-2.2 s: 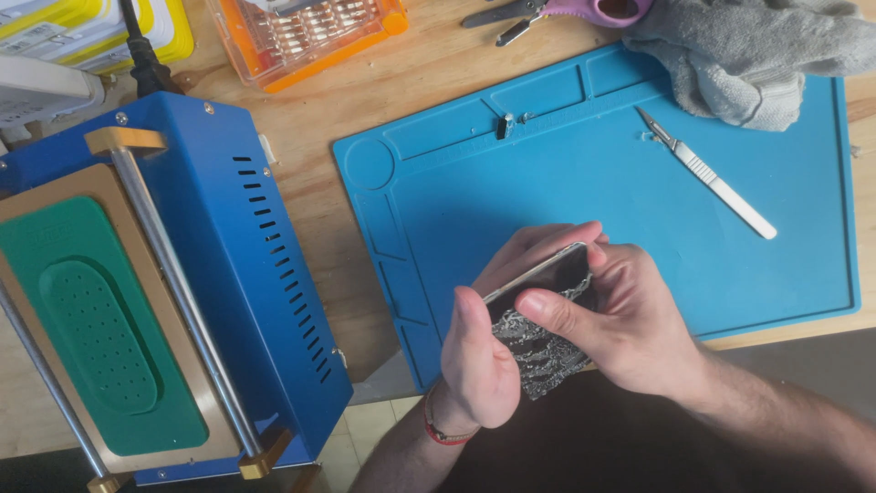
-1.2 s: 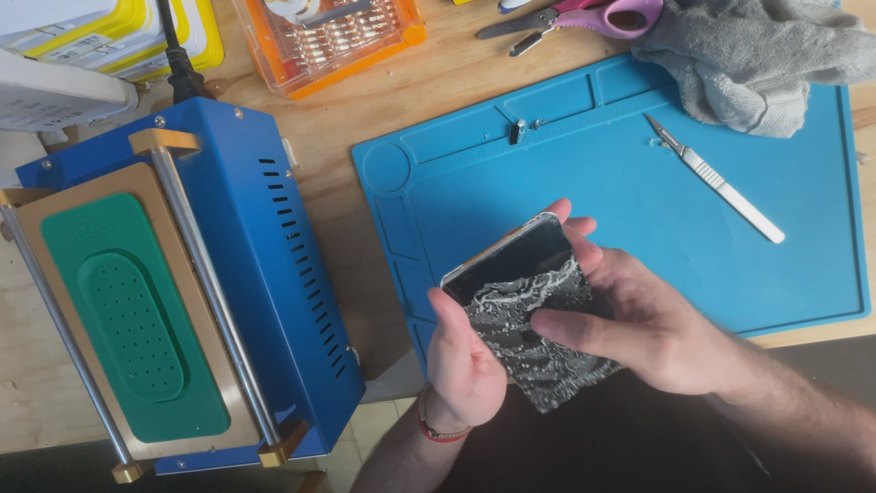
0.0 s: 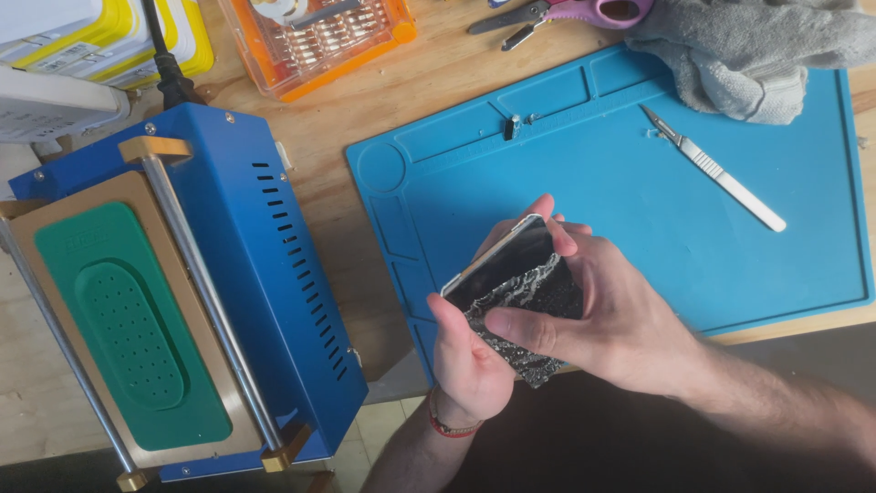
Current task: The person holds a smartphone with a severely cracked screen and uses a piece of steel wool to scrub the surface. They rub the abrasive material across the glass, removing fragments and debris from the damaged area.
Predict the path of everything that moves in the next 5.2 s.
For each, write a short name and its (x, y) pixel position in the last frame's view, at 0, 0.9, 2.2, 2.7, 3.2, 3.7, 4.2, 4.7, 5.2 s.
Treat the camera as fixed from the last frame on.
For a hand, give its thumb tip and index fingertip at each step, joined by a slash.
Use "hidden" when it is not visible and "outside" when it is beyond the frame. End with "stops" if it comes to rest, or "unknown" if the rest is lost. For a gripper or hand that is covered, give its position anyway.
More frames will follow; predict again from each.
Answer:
left hand: (429, 296)/(548, 216) (489, 318)/(455, 297) (441, 277)/(568, 220) (433, 274)/(564, 242) (428, 278)/(560, 237) (430, 284)/(570, 240) (417, 264)/(549, 203) (428, 283)/(558, 226) (424, 285)/(563, 238)
right hand: (492, 316)/(491, 291) (481, 314)/(495, 290) (497, 321)/(499, 295) (480, 323)/(493, 289) (495, 335)/(488, 298) (492, 303)/(497, 296) (499, 304)/(501, 298) (497, 324)/(485, 304) (497, 308)/(498, 305)

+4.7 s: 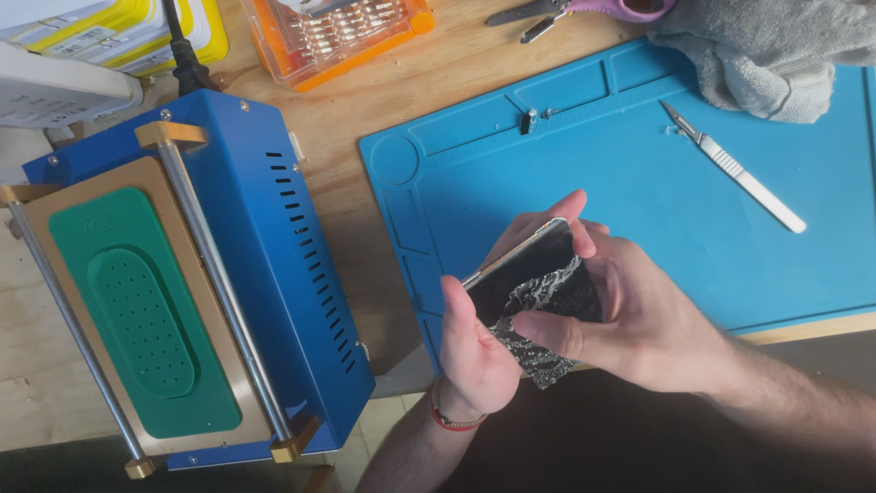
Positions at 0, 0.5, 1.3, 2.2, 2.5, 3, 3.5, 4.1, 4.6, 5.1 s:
black smartphone screen with glue residue: (537, 299) (534, 302) (528, 307) (535, 317) (526, 316) (500, 320) (529, 322) (539, 339) (531, 331) (519, 331)
left hand: (445, 276)/(578, 221) (441, 278)/(582, 234) (428, 280)/(570, 236) (427, 275)/(568, 230) (424, 266)/(557, 220) (371, 314)/(511, 213) (399, 323)/(559, 223) (408, 336)/(566, 256) (407, 314)/(551, 231) (437, 311)/(400, 279)
right hand: (514, 320)/(501, 299) (512, 304)/(513, 301) (518, 304)/(503, 294) (543, 332)/(522, 313) (531, 305)/(607, 300) (604, 261)/(607, 213) (598, 267)/(563, 240) (587, 305)/(539, 321) (562, 288)/(602, 329) (561, 301)/(583, 331)

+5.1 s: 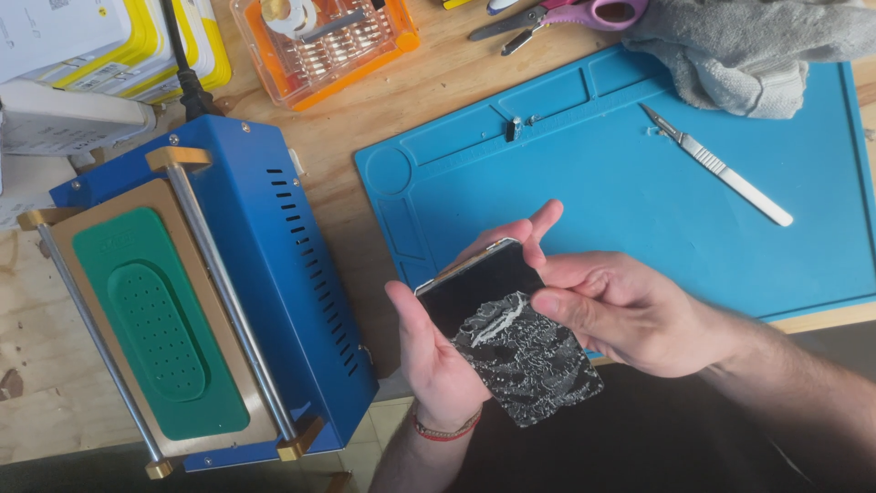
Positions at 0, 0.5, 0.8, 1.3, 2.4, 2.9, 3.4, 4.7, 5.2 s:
black smartphone screen with glue residue: (508, 330) (506, 330) (502, 329) (507, 335) (509, 332) (506, 336) (471, 308) (471, 305) (474, 298)
left hand: (431, 314)/(394, 283) (389, 303)/(519, 235) (374, 299)/(499, 234) (383, 314)/(520, 251) (385, 295)/(509, 232) (375, 307)/(490, 238) (377, 344)/(520, 242) (382, 322)/(503, 256) (383, 297)/(508, 248)
right hand: (546, 300)/(570, 329) (540, 301)/(572, 339) (569, 333)/(526, 280) (547, 301)/(582, 333) (551, 333)/(515, 288) (562, 364)/(515, 275) (555, 315)/(500, 282) (549, 318)/(489, 276) (556, 322)/(505, 276)

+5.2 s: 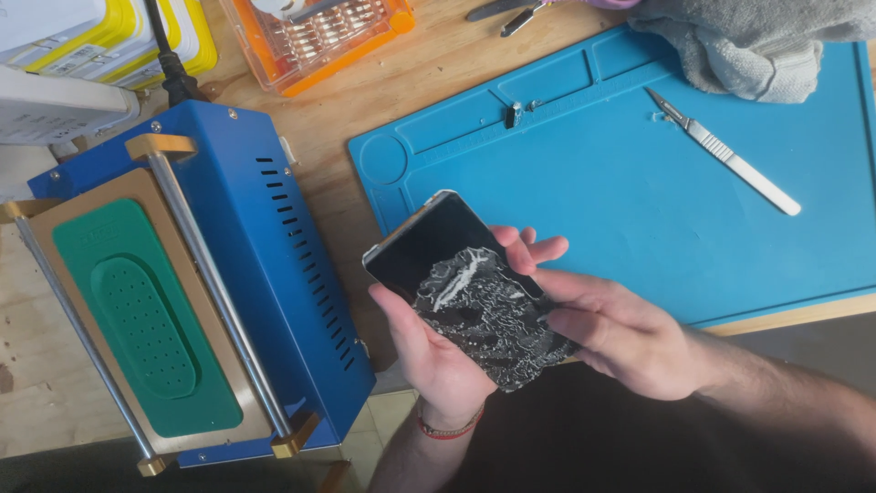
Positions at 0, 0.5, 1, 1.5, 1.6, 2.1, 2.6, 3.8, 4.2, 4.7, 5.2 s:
black smartphone screen with glue residue: (471, 292) (516, 306) (508, 308) (502, 301) (503, 303) (509, 282) (508, 273) (514, 281) (519, 284) (530, 300) (529, 297)
left hand: (377, 291)/(507, 240) (426, 313)/(471, 353) (469, 330)/(426, 325) (407, 291)/(515, 221) (439, 314)/(429, 269) (427, 282)/(516, 214) (422, 267)/(512, 192) (429, 281)/(513, 203) (434, 279)/(530, 205) (441, 279)/(538, 231) (442, 273)/(532, 227)
right hand: (556, 316)/(503, 268) (568, 295)/(534, 324) (574, 319)/(556, 260) (538, 290)/(498, 256) (551, 325)/(520, 240) (539, 349)/(528, 236) (546, 389)/(530, 250) (575, 432)/(547, 274) (588, 434)/(548, 269) (574, 434)/(539, 271) (558, 424)/(531, 256)

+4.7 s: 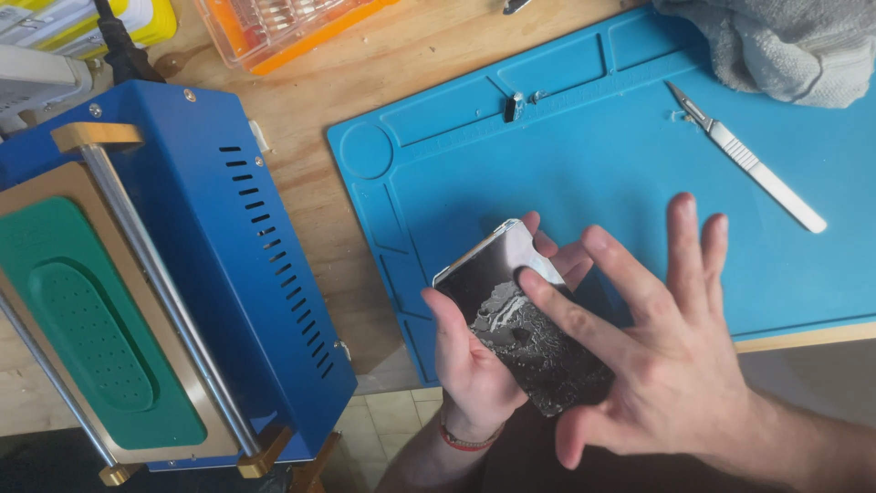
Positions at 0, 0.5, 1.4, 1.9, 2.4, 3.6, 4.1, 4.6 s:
black smartphone screen with glue residue: (521, 315) (521, 312) (537, 320) (542, 318) (539, 324) (497, 338) (492, 342) (474, 351)
small whitish clump of glue: hidden hidden hidden hidden hidden (658, 331) (626, 272) (596, 217)
left hand: (425, 287)/(534, 239) (426, 281)/(527, 234) (447, 291)/(508, 259) (489, 316)/(456, 289) (447, 278)/(570, 238) (376, 328)/(498, 243) (358, 334)/(479, 251) (340, 383)/(453, 269)
right hand: (561, 471)/(533, 286) (545, 456)/(524, 268) (557, 470)/(536, 290) outside/(532, 313) outside/(557, 350) (645, 355)/(652, 316) (601, 208)/(601, 204) (555, 328)/(588, 372)

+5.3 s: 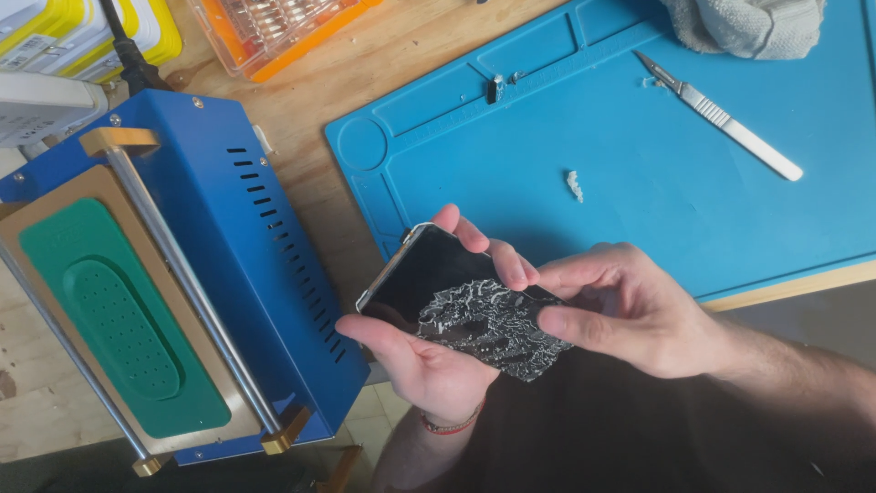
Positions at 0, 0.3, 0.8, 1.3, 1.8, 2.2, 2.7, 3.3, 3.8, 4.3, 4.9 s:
black smartphone screen with glue residue: (465, 304) (461, 302) (434, 298) (438, 287) (436, 285) (435, 283) (441, 279) (439, 271) (433, 282) (404, 308) (400, 359)
left hand: (343, 324)/(451, 219) (337, 312)/(443, 212) (298, 333)/(390, 211) (363, 332)/(507, 253) (365, 331)/(506, 252) (362, 325)/(504, 252) (365, 307)/(495, 245) (356, 290)/(476, 234) (350, 319)/(473, 247) (333, 379)/(451, 261) (346, 446)/(422, 296)
right hand: (545, 320)/(561, 335) (555, 334)/(490, 301) (536, 337)/(490, 311) (538, 286)/(483, 299) (528, 298)/(476, 291) (533, 300)/(482, 308) (545, 314)/(493, 311) (555, 365)/(483, 306) (546, 338)/(501, 324) (542, 304)/(526, 303) (532, 295)/(523, 301)

